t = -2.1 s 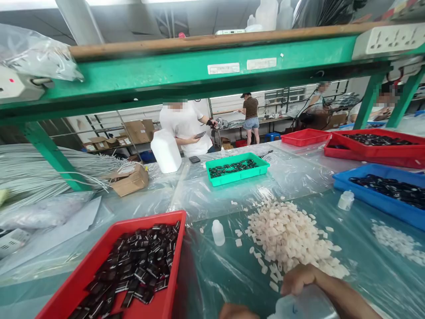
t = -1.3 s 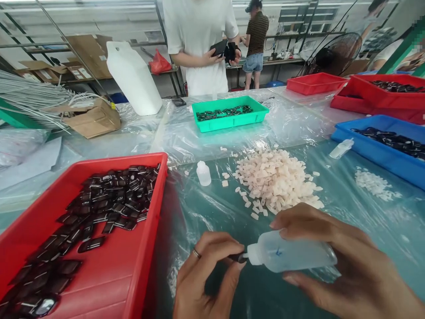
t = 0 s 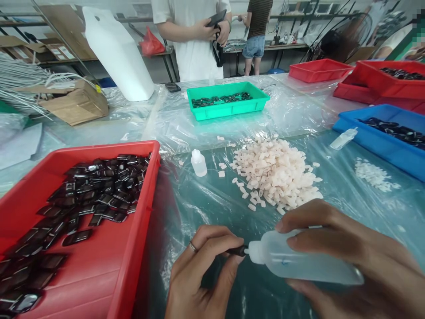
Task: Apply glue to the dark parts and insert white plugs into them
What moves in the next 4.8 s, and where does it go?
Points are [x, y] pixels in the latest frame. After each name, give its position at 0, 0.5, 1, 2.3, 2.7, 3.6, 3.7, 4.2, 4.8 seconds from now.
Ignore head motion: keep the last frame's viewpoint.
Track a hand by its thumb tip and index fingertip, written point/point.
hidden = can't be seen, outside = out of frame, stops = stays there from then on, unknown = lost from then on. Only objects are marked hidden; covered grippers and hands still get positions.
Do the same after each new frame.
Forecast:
translucent glue squeeze bottle: [300, 258] [276, 198] [236, 226] stops
dark plastic shell part: [236, 251] [259, 292] outside outside outside outside outside [271, 292] [276, 308]
small white plug: hidden hidden hidden [348, 300] outside [292, 312] [287, 303] [276, 285] hidden
right hand: [297, 272]/[293, 244] [282, 212]/[270, 192] [235, 249]/[235, 220] [371, 318]/[334, 283] outside outside outside [356, 249]/[347, 230] [368, 184]/[372, 179]

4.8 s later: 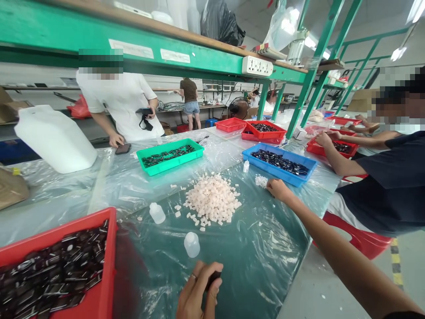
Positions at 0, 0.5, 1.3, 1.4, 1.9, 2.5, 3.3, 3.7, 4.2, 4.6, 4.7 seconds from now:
dark plastic shell part: [213, 276] [216, 281] [214, 275] [216, 275] [213, 277] [214, 280] [213, 282] [215, 285] [217, 289] stops
right hand: [263, 189]/[264, 186] [262, 189]/[263, 188] [240, 237]/[239, 236] [229, 261]/[225, 260] [221, 269]/[215, 266] [226, 276]/[218, 277] [223, 280]/[216, 284] [226, 283]/[220, 282] [227, 288]/[221, 287] [229, 281]/[226, 290] [229, 281]/[226, 290]

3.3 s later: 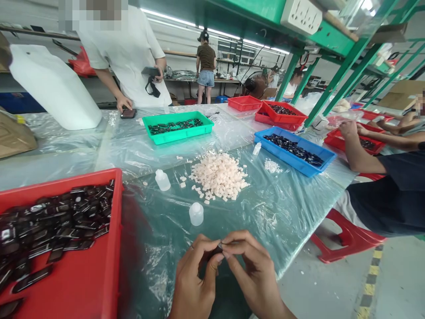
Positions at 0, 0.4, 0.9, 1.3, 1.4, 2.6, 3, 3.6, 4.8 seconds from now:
translucent glue squeeze bottle: [196, 214] [196, 214] [196, 214] [196, 214] [196, 214] [196, 214] [196, 214] [196, 214] [219, 194]
dark plastic shell part: [216, 250] [219, 253] [221, 257] [224, 258] [224, 258] [234, 252] hidden hidden hidden
left hand: [218, 251]/[222, 250] [219, 253]/[226, 251] [220, 257]/[228, 256] [223, 258]/[231, 257] [223, 259]/[231, 258] unknown
right hand: [227, 250]/[220, 253] [230, 254]/[225, 252] [232, 258]/[227, 257] [235, 253]/[232, 260] [235, 253]/[231, 260] [238, 256]/[235, 254] [289, 147]/[291, 147] [209, 222]/[206, 207] [219, 197]/[216, 190]

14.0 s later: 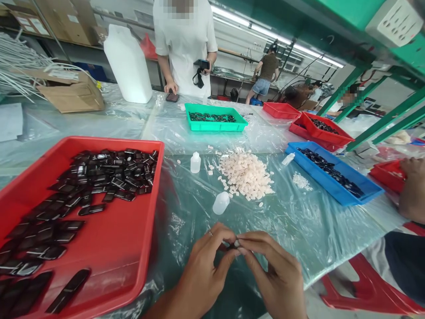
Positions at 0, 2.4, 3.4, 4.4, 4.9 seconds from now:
dark plastic shell part: [231, 245] [234, 243] [231, 242] [238, 240] hidden
right hand: [244, 250]/[238, 247] [273, 226]/[265, 226] [242, 247]/[237, 244] [242, 244]/[235, 233] [348, 165]/[347, 166]

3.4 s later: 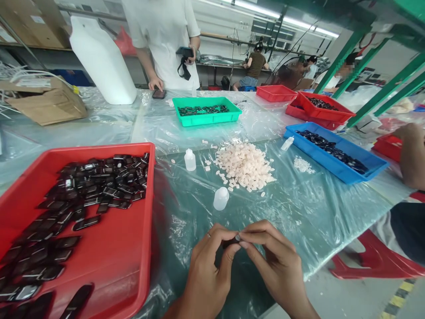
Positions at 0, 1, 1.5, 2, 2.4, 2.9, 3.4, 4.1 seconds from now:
translucent glue squeeze bottle: [221, 198] [221, 198] [221, 198] [221, 198] [221, 198] [229, 188] [233, 184] [238, 199]
dark plastic shell part: [77, 301] [77, 301] [77, 301] [77, 301] [72, 308] [234, 253] [212, 212] [211, 210]
right hand: [245, 243]/[239, 242] [244, 241]/[236, 230] [351, 142]/[350, 144] [255, 194]/[250, 190] [225, 213]/[224, 194] [228, 193]/[230, 186] [235, 193]/[229, 180] [246, 202]/[232, 192]

